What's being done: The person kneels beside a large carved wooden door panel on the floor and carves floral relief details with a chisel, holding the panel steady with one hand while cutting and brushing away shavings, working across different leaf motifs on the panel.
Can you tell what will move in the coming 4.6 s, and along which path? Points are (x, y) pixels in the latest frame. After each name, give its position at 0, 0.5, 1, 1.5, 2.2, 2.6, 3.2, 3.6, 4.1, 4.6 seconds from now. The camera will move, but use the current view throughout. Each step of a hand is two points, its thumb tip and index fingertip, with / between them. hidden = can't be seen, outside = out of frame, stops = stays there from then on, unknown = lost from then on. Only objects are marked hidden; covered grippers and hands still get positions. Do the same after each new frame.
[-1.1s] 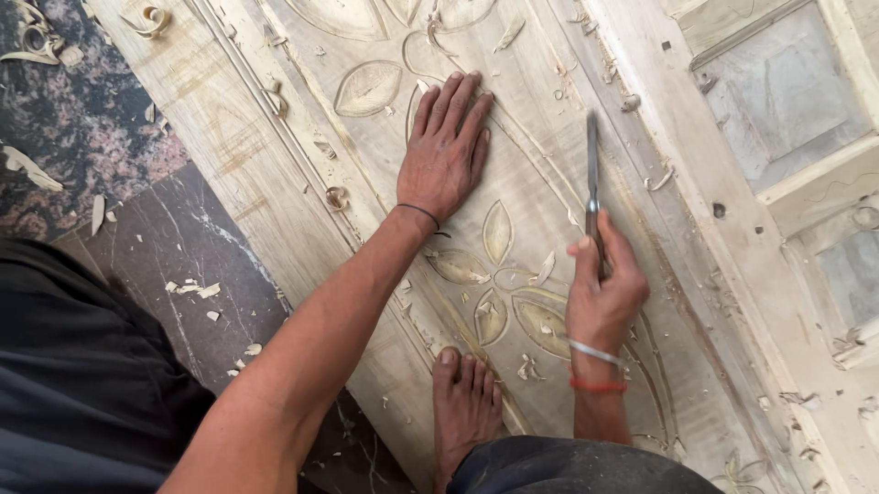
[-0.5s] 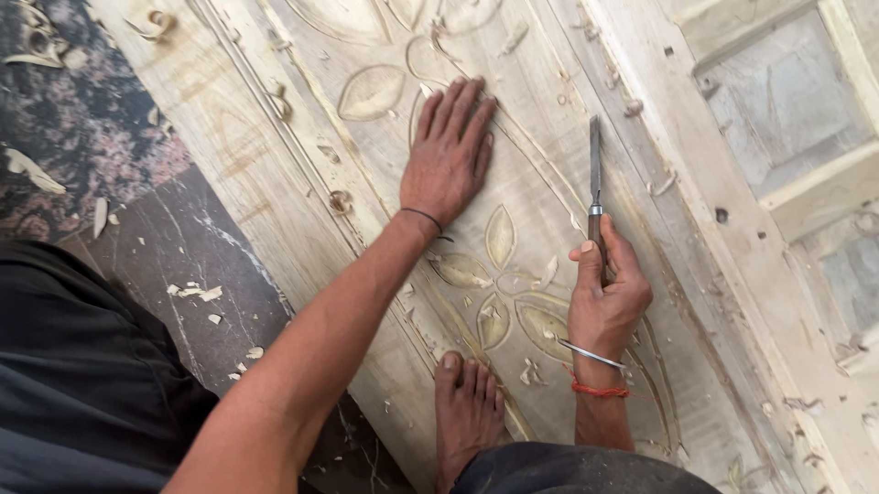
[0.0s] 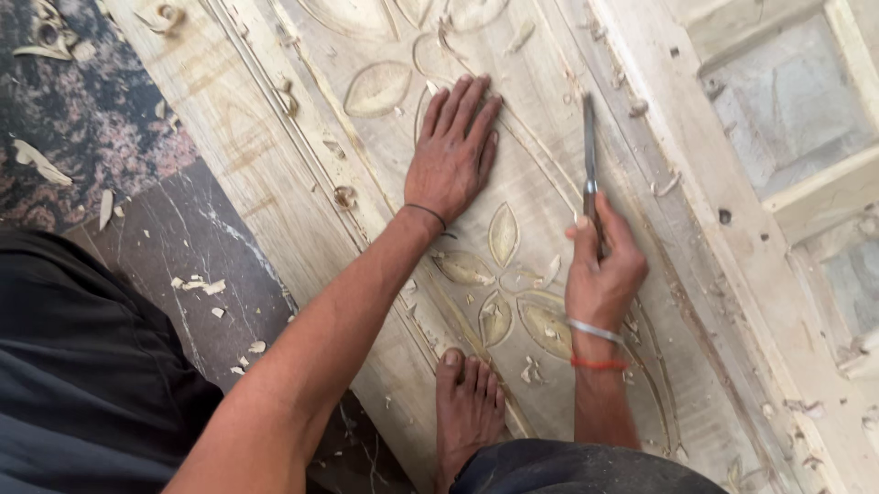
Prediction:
wood-handled steel chisel: (591, 182) (595, 192) (592, 184) (593, 187) (589, 171) (590, 184) (588, 185) (587, 176) (587, 165) (589, 177)
right hand: (586, 229)/(602, 199) (591, 233)/(607, 204) (588, 222)/(602, 191) (588, 222)/(602, 191) (586, 219)/(599, 189) (585, 221)/(599, 191) (582, 224)/(595, 193) (584, 220)/(598, 190) (583, 212)/(595, 181) (583, 207)/(595, 177)

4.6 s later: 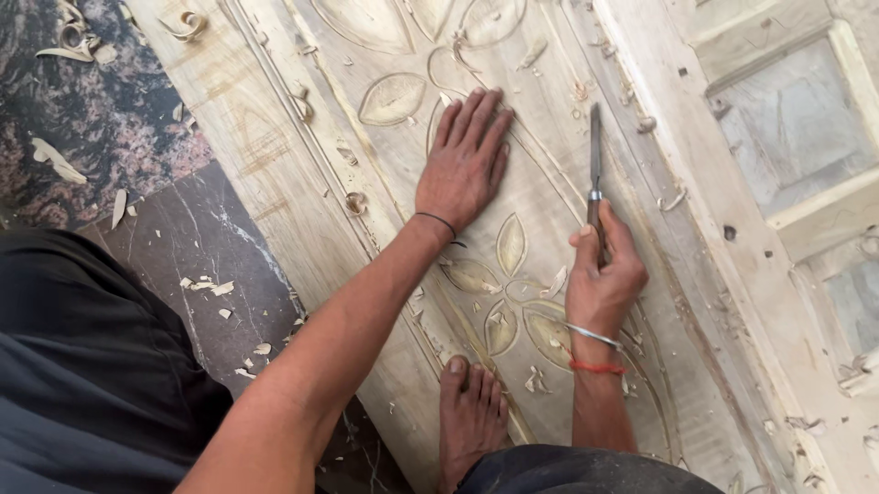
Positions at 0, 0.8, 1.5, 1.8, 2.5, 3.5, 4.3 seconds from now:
wood-handled steel chisel: (595, 191) (578, 165) (584, 189) (630, 208) (711, 237) (560, 227) (570, 228)
left hand: (505, 149)/(506, 107) (503, 149)/(505, 110) (497, 148)/(499, 108) (518, 75)/(509, 31) (595, 180)/(621, 141) (471, 115)/(483, 72) (470, 115)/(484, 71)
right hand: (588, 220)/(601, 191) (577, 212)/(590, 180) (578, 228)/(595, 202) (616, 245)/(631, 223) (678, 279)/(678, 261) (548, 265)/(571, 239) (562, 269)/(583, 245)

